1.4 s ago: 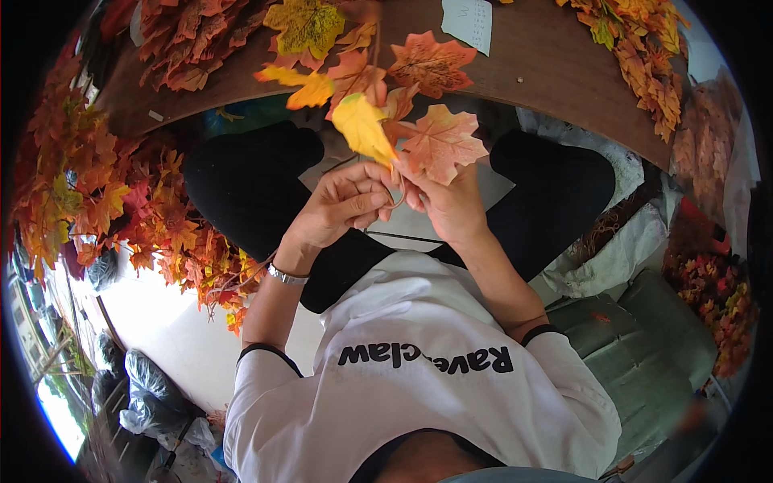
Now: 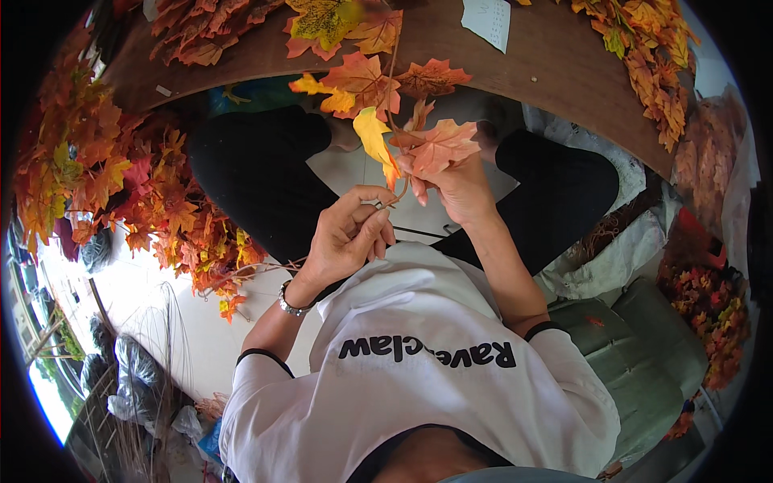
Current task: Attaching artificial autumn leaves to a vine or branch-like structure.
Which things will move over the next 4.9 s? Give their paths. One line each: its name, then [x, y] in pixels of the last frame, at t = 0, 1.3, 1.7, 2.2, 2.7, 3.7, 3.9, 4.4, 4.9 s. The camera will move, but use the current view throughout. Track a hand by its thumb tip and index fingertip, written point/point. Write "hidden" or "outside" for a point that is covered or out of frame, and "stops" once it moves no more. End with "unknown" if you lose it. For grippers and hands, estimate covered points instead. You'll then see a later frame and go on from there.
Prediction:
brown vine with artificial autumn leaves: [393, 145] [404, 171] [392, 175] [425, 165] [396, 156] [401, 150] [401, 151] [389, 160] [339, 226]
left hand: [386, 213]/[394, 206] [419, 225]/[423, 233] [424, 235]/[432, 240] [426, 197]/[433, 205] [400, 164]/[405, 170] [398, 107]/[407, 113] [398, 103]/[407, 110] [406, 110]/[411, 117] [395, 100]/[405, 104]
right hand: [411, 162]/[401, 144] [434, 183]/[428, 187] [437, 184]/[431, 192] [459, 159]/[449, 159] [426, 125]/[416, 125] [382, 232]/[375, 233] [395, 226]/[392, 225] [302, 371]/[302, 363] [352, 215]/[326, 209]

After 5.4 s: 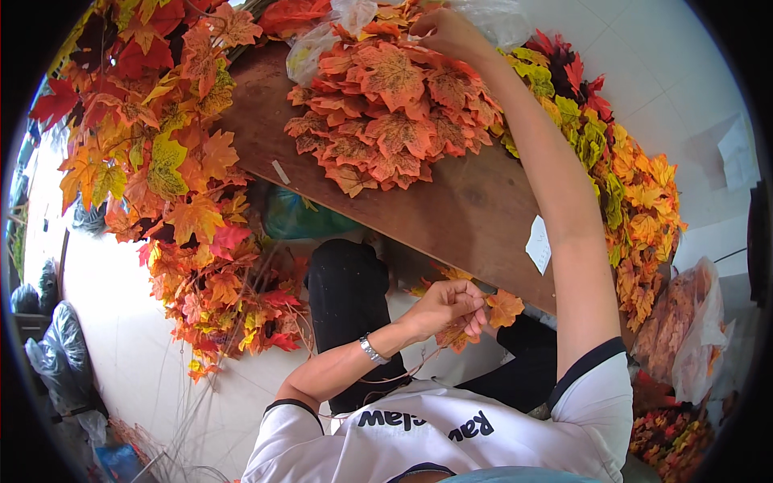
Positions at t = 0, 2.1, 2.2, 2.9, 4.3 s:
brown vine with artificial autumn leaves: [449, 336] [467, 328] [467, 323] [472, 320] [477, 335]
orange dark-veined leaf sprig: hidden [509, 195] [543, 251] [490, 362] [486, 346]
left hand: [481, 298]/[482, 304] [480, 299]/[478, 310] [476, 293]/[479, 301] [486, 290]/[490, 282] [494, 317]/[503, 303]
right hand: [417, 34]/[415, 27] [514, 200]/[510, 189] [552, 267]/[549, 258] [495, 328]/[490, 317] [498, 324]/[510, 320]

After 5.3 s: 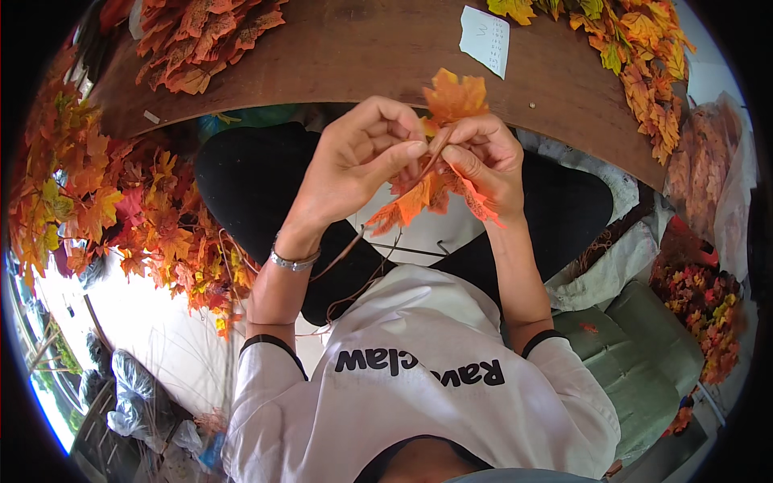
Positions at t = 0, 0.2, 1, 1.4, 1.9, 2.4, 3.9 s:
brown vine with artificial autumn leaves: [417, 175] [413, 189] [429, 181] [433, 186] [364, 128] [364, 129] [385, 132]
orange dark-veined leaf sprig: [435, 193] [443, 195] [479, 188] [484, 177] [400, 90] [389, 103] [372, 55]
left hand: [421, 143]/[423, 137] [415, 182]/[416, 172] [419, 176]/[441, 186] [423, 205]/[430, 205] [412, 159]/[407, 154] [391, 169]/[393, 155] [401, 98]/[394, 102]
right hand: [449, 148]/[458, 131] [448, 157]/[453, 134] [460, 160]/[474, 136] [464, 153]/[460, 128] unknown

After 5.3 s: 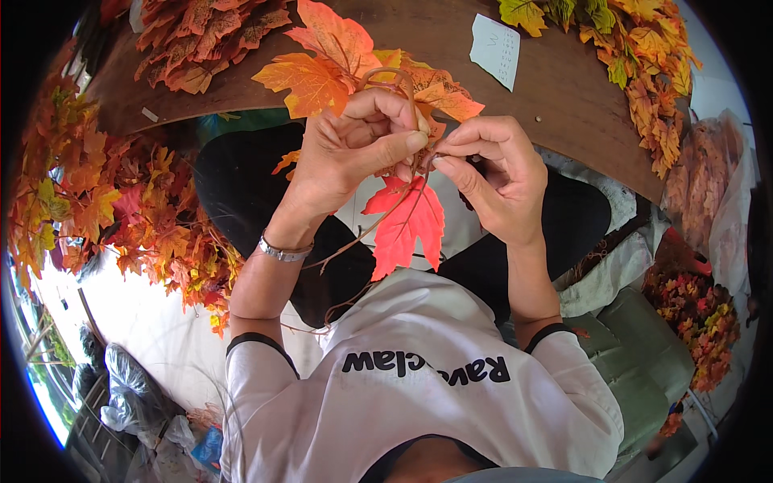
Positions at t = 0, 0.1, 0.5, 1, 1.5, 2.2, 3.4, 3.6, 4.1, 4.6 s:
brown vine with artificial autumn leaves: [413, 169] [412, 168] [415, 167] [425, 164] [431, 166] [430, 168] [390, 207] [390, 223] [403, 218] [387, 192]
orange dark-veined leaf sprig: [386, 66] [385, 65] [388, 68] [385, 74] [379, 59] [392, 57] [407, 150] [410, 174] [411, 160] [412, 145]
red and burgundy leaf sprig: [411, 220] [412, 219] [413, 221] [415, 229] [445, 238] [454, 228] [403, 218] [404, 231] [397, 177] [387, 192]
yellow-green leaf sprig: hidden hidden hidden hidden hidden hidden outside outside outside [504, 246]
left hand: [416, 136]/[414, 130] [416, 137]/[414, 129] [420, 139]/[418, 133] [425, 149]/[425, 147] [424, 131]/[427, 129] [421, 128]/[431, 138] [387, 232]/[388, 216] [382, 240]/[379, 211] [390, 213]/[393, 224] [375, 206]/[389, 194]
right hand: [442, 164]/[454, 138] [442, 164]/[455, 138] [438, 165]/[453, 139] [444, 166]/[458, 129] [450, 151]/[457, 117] [457, 144]/[461, 113] [549, 4]/outside outside [565, 5]/[568, 6] [514, 233]/[510, 227]

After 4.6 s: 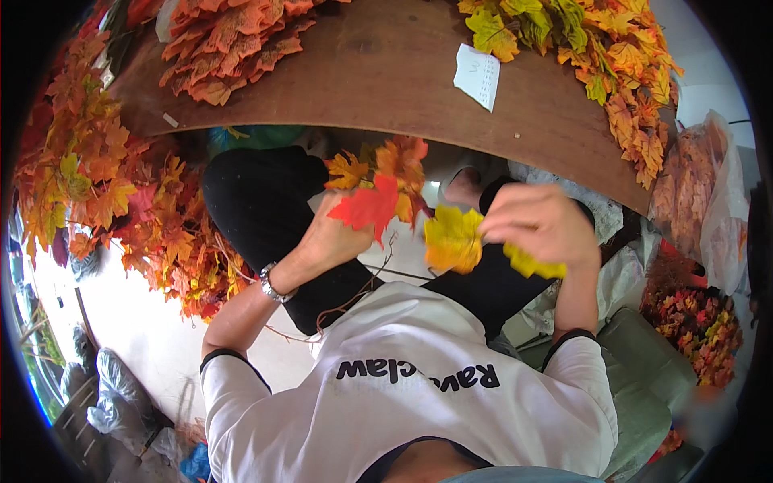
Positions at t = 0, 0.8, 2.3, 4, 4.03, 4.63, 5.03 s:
brown vine with artificial autumn leaves: [380, 205] [401, 187] [403, 189] [434, 196] [433, 197] [391, 189] [359, 170]
orange dark-veined leaf sprig: [405, 163] [457, 150] [471, 148] [475, 117] [474, 118] [451, 101] [419, 99]
red and burgundy leaf sprig: [380, 205] [393, 134] [396, 135] [454, 135] [453, 134] [413, 123] [339, 140]
yellow-green leaf sprig: [483, 244] [450, 241] [424, 234] [467, 219] [466, 220] [437, 206] [390, 205]
left hand: [370, 218]/[383, 207] [400, 173]/[407, 171] [397, 169]/[406, 172] [391, 171]/[418, 188] [392, 177]/[417, 197] [351, 236]/[348, 218] [323, 230]/[325, 223]
right hand: [493, 234]/[489, 228] [436, 196]/[428, 182] [424, 195]/[445, 177] [463, 173]/[473, 153] [464, 172]/[475, 152] [429, 160]/[440, 142] [374, 158]/[381, 142]

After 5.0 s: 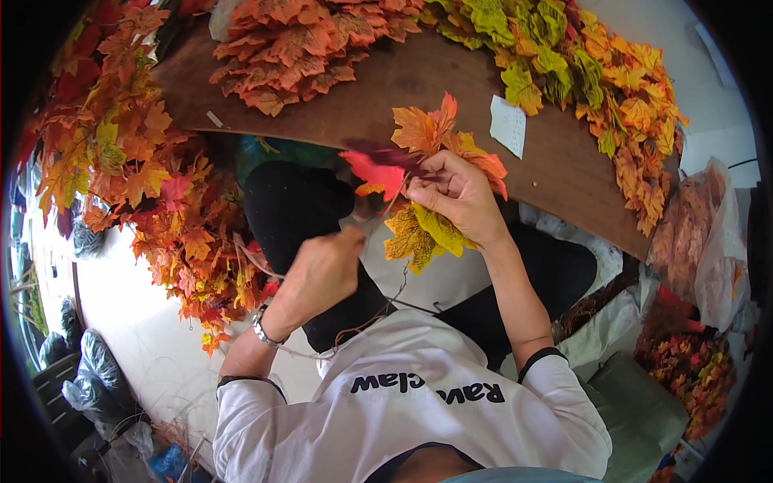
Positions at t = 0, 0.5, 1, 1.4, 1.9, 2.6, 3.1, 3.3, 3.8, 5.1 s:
brown vine with artificial autumn leaves: [399, 199] [399, 267] [405, 266] [407, 251] [418, 252] [417, 250] [414, 242] [424, 247] [429, 253] [429, 260]
orange dark-veined leaf sprig: [459, 142] [404, 191] hidden hidden hidden hidden hidden hidden hidden hidden
red and burgundy leaf sprig: [384, 169] [392, 267] [398, 233] [390, 230] [399, 233] [399, 232] [380, 201] [385, 196] [375, 194] [375, 201]
yellow-green leaf sprig: [425, 233] [445, 300] [442, 239] [442, 237] [451, 246] [450, 238] [433, 198] [434, 193] [434, 191] [436, 196]
coral orange maple leaf: hidden hidden outside outside [438, 102] [418, 38] [468, 302] [457, 291] [454, 298] [454, 301]
coral orange leaf sprig: hidden hidden outside outside [436, 118] stops
left hand: [356, 250]/[359, 243] [397, 334]/[406, 334] [414, 284]/[419, 282] [419, 285]/[424, 283] [429, 289]/[430, 288] [430, 282]/[432, 281] [420, 235]/[428, 236] [430, 238]/[441, 236] [435, 241]/[442, 238] [438, 251]/[445, 242]
right hand: [415, 190]/[422, 177] [401, 66]/[399, 78] outside outside [447, 133]/[445, 124] [444, 67]/[449, 62] [454, 267]/[453, 258] [446, 259]/[444, 251] [447, 262]/[448, 254] [449, 264]/[445, 257]

